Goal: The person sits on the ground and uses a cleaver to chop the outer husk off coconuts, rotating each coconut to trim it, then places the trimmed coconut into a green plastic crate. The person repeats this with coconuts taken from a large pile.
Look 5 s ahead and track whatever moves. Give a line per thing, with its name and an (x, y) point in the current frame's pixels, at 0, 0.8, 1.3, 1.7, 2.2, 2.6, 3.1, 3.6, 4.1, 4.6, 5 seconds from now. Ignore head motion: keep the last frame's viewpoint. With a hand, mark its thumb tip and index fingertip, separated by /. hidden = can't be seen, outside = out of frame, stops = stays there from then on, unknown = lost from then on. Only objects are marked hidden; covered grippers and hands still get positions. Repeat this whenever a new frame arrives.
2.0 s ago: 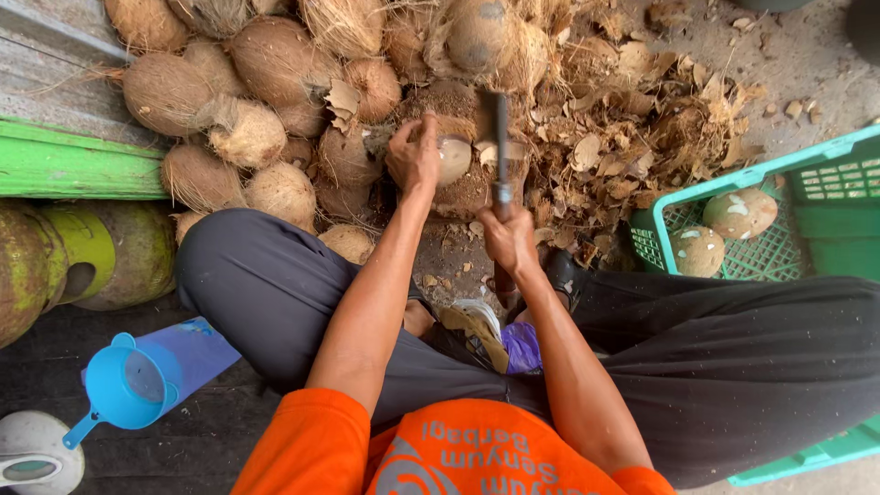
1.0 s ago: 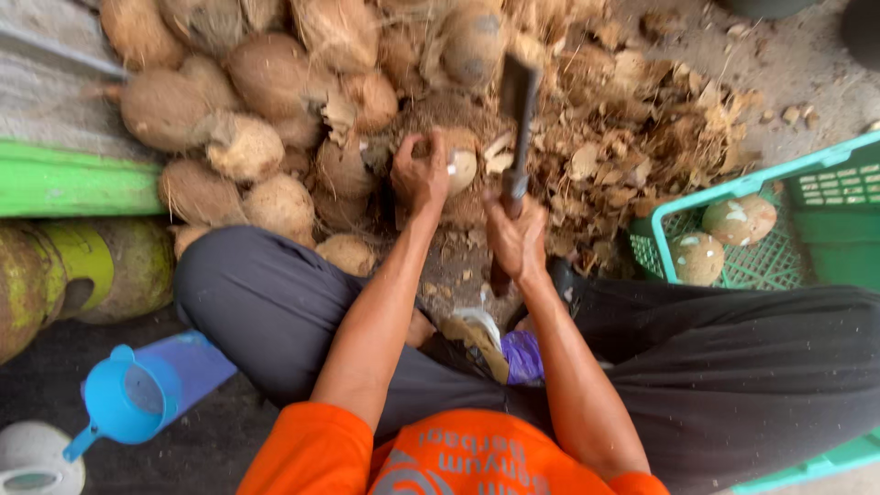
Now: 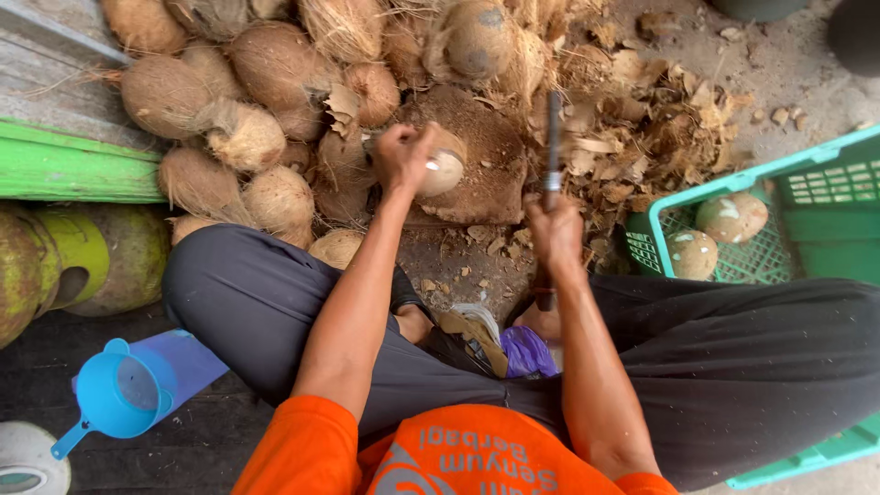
cleaver with wooden handle: (551, 183) (506, 195) (499, 189) (502, 188) (511, 175) (518, 178) (511, 185) (494, 201) (481, 206) (490, 205) (544, 183)
partly trimmed coconut: (432, 164) (447, 160) (445, 161) (445, 162) (447, 160) (444, 163) (442, 163) (439, 163) (432, 161) (424, 162) (454, 164)
left hand: (433, 124)/(421, 141) (442, 117)/(441, 131) (440, 118)/(440, 138) (441, 118)/(444, 138) (442, 119)/(444, 136) (437, 121)/(440, 135) (431, 132)/(432, 139) (428, 129)/(431, 134) (445, 138)/(420, 136) (427, 125)/(415, 128) (460, 121)/(453, 143)
right hand: (531, 201)/(536, 217) (490, 208)/(496, 228) (480, 207)/(484, 227) (480, 203)/(489, 222) (490, 199)/(497, 219) (491, 197)/(497, 222) (486, 207)/(490, 224) (482, 223)/(487, 234) (464, 227)/(474, 245) (477, 229)/(483, 236) (516, 203)/(521, 220)

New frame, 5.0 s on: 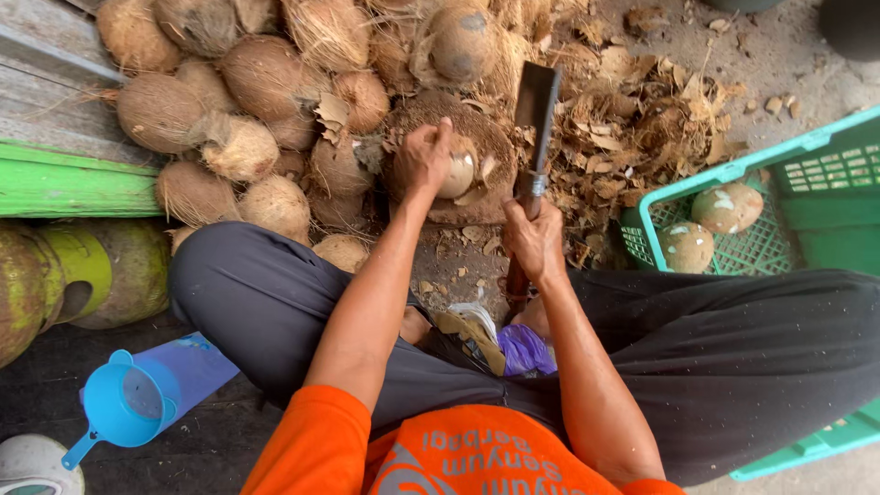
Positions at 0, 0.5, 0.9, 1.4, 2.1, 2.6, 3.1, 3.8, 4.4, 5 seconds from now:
cleaver with wooden handle: (533, 180) (496, 199) (485, 200) (487, 208) (492, 204) (486, 208) (490, 192) (482, 207) (482, 193) (509, 181)
partly trimmed coconut: (445, 165) (444, 169) (443, 170) (443, 170) (440, 167) (429, 167) (434, 164) (435, 167) (424, 165) (438, 167)
left hand: (449, 122)/(444, 145) (439, 128)/(440, 145) (439, 130)/(437, 146) (439, 130)/(438, 145) (431, 127)/(432, 143) (426, 119)/(415, 130) (431, 126)/(427, 147) (434, 131)/(430, 148) (414, 131)/(401, 130) (428, 132)/(428, 152)
right hand: (506, 201)/(512, 218) (478, 212)/(482, 229) (479, 214)/(480, 229) (468, 225)/(474, 242) (477, 222)/(487, 243) (474, 229)/(486, 241) (474, 214)/(475, 228) (464, 226)/(465, 237) (467, 218)/(472, 231) (484, 206)/(490, 221)

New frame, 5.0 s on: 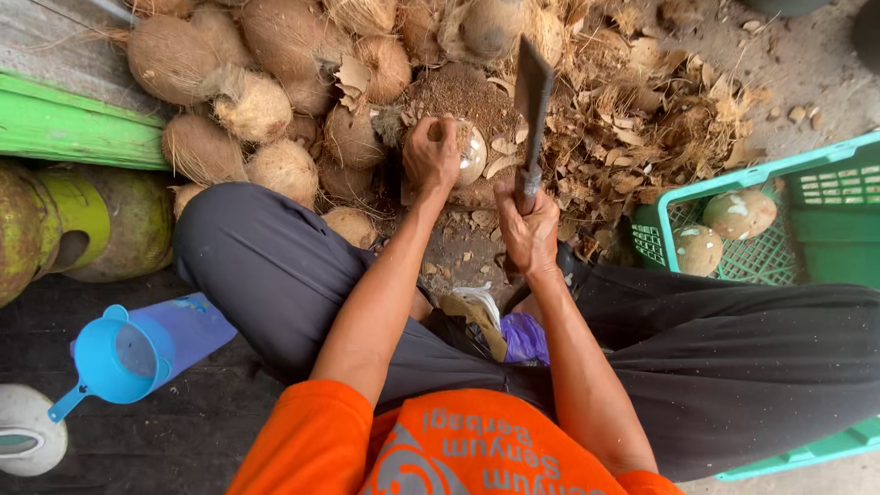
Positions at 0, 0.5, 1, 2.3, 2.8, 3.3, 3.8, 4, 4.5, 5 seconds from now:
cleaver with wooden handle: (528, 173) (534, 179) (527, 174) (508, 187) (512, 183) (498, 187) (516, 191) (521, 183) (498, 199) (504, 190)
right hand: (501, 197)/(504, 213) (502, 190)/(505, 214) (501, 194)/(509, 217) (489, 206)/(492, 222) (495, 204)/(499, 217) (479, 207)/(487, 220) (489, 210)/(496, 225) (497, 203)/(501, 221) (481, 218)/(493, 236) (483, 197)/(496, 223)

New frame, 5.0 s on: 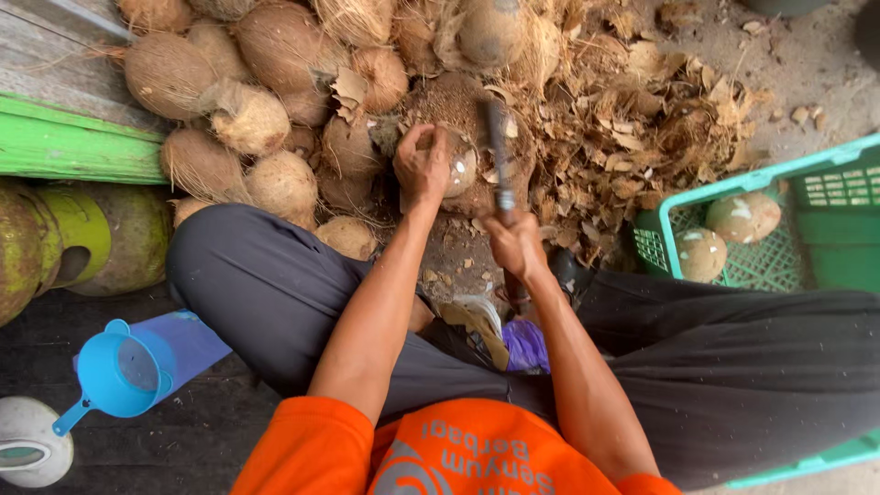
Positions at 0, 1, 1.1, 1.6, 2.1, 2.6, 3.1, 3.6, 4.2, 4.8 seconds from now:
left hand: (438, 121)/(439, 135) (434, 116)/(413, 118) (457, 125)/(412, 112) (444, 124)/(433, 126) (444, 130)/(431, 129) (446, 130)/(437, 135) (442, 130)/(432, 132) (446, 132)/(434, 131) stops

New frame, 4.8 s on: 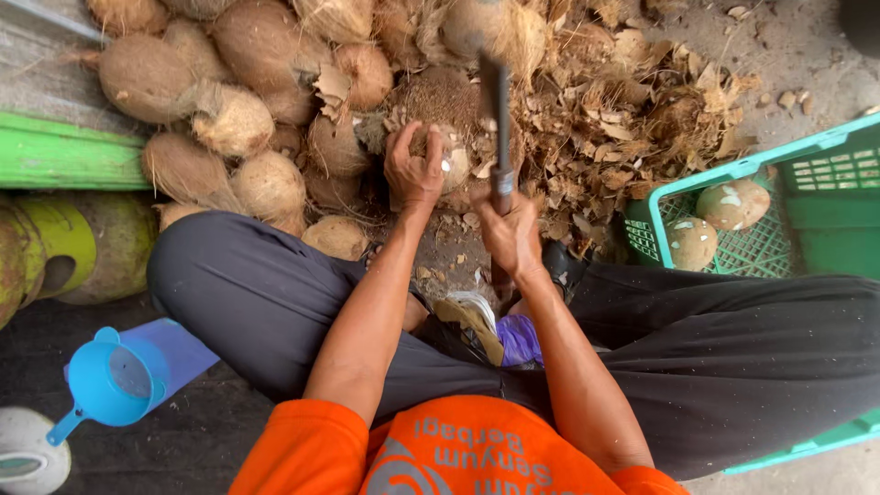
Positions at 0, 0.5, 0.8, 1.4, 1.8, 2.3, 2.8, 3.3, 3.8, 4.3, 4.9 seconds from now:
cleaver with wooden handle: (502, 179) (506, 181) (507, 180) (497, 178) (480, 179) (484, 196) (510, 180) (525, 177) (489, 197) (492, 195) (514, 183)
left hand: (435, 131)/(424, 127) (446, 134)/(413, 116) (446, 130)/(410, 106) (433, 129)/(418, 116) (434, 127)/(421, 113) (444, 134)/(433, 117) (445, 131)/(428, 122) (424, 122)/(416, 128) (435, 119)/(433, 128) (442, 124)/(434, 135) (446, 153)/(416, 134)
right hand: (481, 203)/(486, 217) (488, 207)/(493, 219) (486, 204)/(497, 220) (475, 197)/(475, 208) (466, 208)/(474, 228) (466, 209)/(475, 221) (484, 202)/(490, 219) (502, 197)/(508, 211) (477, 211)/(485, 228) (489, 213)/(489, 226) (500, 200)/(506, 215)

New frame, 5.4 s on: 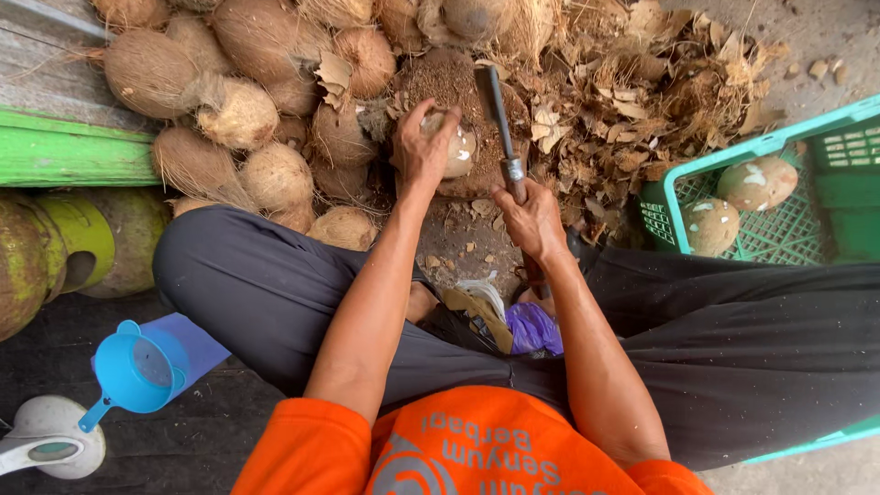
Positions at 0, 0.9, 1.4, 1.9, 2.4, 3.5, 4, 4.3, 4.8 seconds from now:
cleaver with wooden handle: (513, 169) (505, 181) (525, 162) (516, 168) (521, 166) (508, 170) (537, 163) (517, 166) (512, 161)
right hand: (496, 190)/(507, 207) (481, 196)/(488, 220) (497, 183)/(507, 209) (491, 188)/(500, 209) (497, 191)/(506, 213) (489, 192)/(495, 211) (500, 178)/(505, 206) (488, 186)/(495, 210) (490, 185)/(503, 207)

